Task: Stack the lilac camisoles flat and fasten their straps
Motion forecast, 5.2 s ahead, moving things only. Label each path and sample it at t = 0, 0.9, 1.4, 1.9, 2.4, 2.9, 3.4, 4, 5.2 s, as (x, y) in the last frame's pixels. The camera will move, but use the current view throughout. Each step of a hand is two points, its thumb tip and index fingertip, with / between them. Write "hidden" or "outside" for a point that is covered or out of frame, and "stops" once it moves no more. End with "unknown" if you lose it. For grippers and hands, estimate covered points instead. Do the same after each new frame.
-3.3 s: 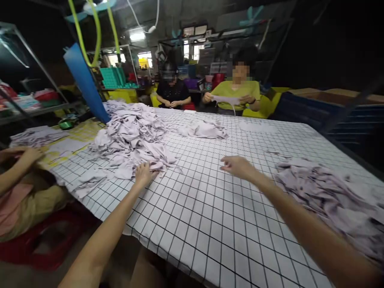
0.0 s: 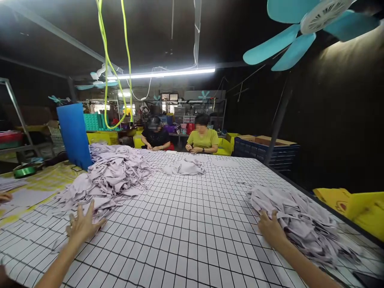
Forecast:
lilac camisole: hidden hidden (199, 242) (268, 205) (275, 182) (202, 223) (185, 227) stops
glossy black glasses case: hidden hidden outside outside outside outside (305, 287) outside (218, 260)
left hand: (104, 213)/(93, 205) (176, 253)/(175, 231) (167, 256)/(166, 245) (168, 254)/(165, 245) (180, 239)/(176, 231) (206, 214)/(200, 210) (265, 277)/(258, 258) (213, 258)/(221, 256) (214, 262)/(212, 248)

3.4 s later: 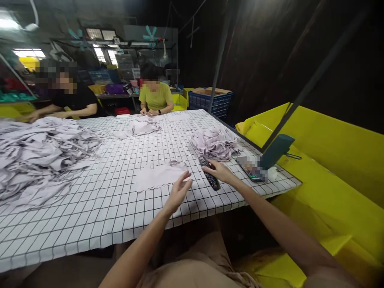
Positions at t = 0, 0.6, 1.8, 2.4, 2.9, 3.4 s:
glossy black glasses case: (209, 174) (155, 192) (153, 179) (160, 184) (203, 179) (235, 170)
dark-framed eyeglasses: hidden hidden (158, 179) (177, 166) (233, 174) (245, 191)
left hand: (190, 178)/(189, 171) (156, 182)/(163, 179) (155, 184)/(156, 177) (151, 180)/(156, 176) (204, 172)/(201, 170) (231, 162)/(229, 158)
right hand: (202, 168)/(204, 164) (169, 190)/(156, 181) (160, 183)/(162, 185) (176, 159)/(174, 166) (233, 167)/(227, 174) (240, 181)/(239, 191)

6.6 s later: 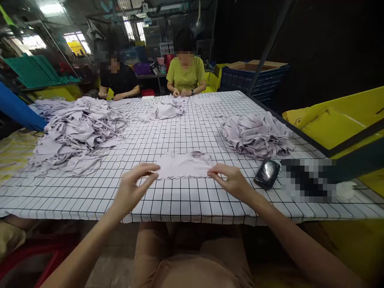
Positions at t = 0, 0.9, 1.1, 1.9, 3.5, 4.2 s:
lilac camisole: (184, 166) (182, 142) (182, 180) stops
lilac camisole: hidden hidden hidden hidden (253, 130) (215, 120)
right hand: (210, 174)/(208, 173) (210, 139)/(211, 143) (208, 187)/(202, 181) (201, 148)/(198, 148) (250, 121)/(253, 124) (206, 72)/(204, 79)

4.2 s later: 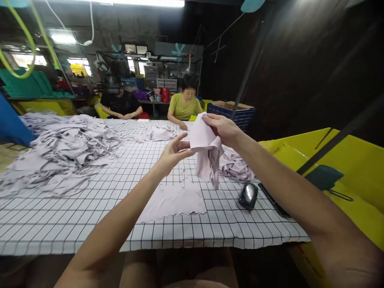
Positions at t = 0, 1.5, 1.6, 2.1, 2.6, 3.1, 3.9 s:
lilac camisole: (206, 148) (157, 164) (157, 168) (157, 158) (158, 173) (160, 167) (161, 150)
left hand: (195, 150)/(192, 135) (141, 148)/(140, 151) (146, 153)/(143, 149) (145, 158)/(145, 160) (140, 178)/(144, 174) (149, 171)/(150, 169) (138, 140)/(130, 145)
right hand: (199, 115)/(198, 119) (168, 141)/(167, 140) (163, 144)/(162, 144) (157, 127)/(155, 125) (167, 183)/(168, 182) (169, 172)/(164, 173) (176, 145)/(182, 143)

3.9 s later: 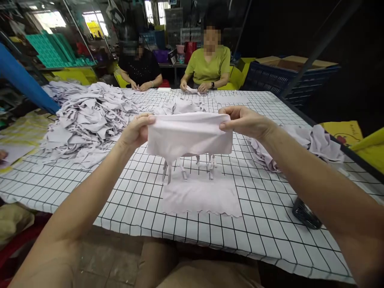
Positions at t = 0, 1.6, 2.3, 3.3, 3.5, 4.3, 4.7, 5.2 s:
lilac camisole: (190, 134) (170, 155) (194, 195) hidden hidden hidden hidden hidden
lilac camisole: hidden hidden hidden hidden hidden (281, 146) (299, 88) (234, 171)
left hand: (157, 119)/(146, 125) (127, 148)/(126, 147) (176, 199)/(168, 188) unknown
right hand: (216, 129)/(224, 125) (212, 145)/(212, 144) (232, 194)/(238, 190) (126, 219)/(117, 218) (151, 223)/(147, 223) (277, 141)/(279, 141) (326, 51)/(310, 66) (223, 137)/(226, 143)

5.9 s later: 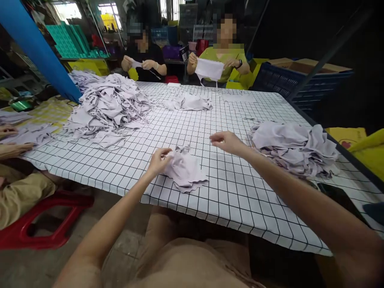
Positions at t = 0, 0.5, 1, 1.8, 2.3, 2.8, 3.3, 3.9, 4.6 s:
lilac camisole: (185, 170) (185, 169) (188, 170) (178, 166) (180, 168) (192, 146) (195, 126) (211, 122) (195, 170)
left hand: (173, 155)/(173, 152) (185, 181)/(182, 170) (185, 180)/(182, 171) (150, 123)/(146, 118) (168, 144)/(167, 141) (170, 136)/(179, 130) (162, 114)/(163, 110) (184, 116)/(180, 121) (185, 158)/(185, 155)
right hand: (210, 143)/(206, 140) (197, 176)/(197, 174) unknown

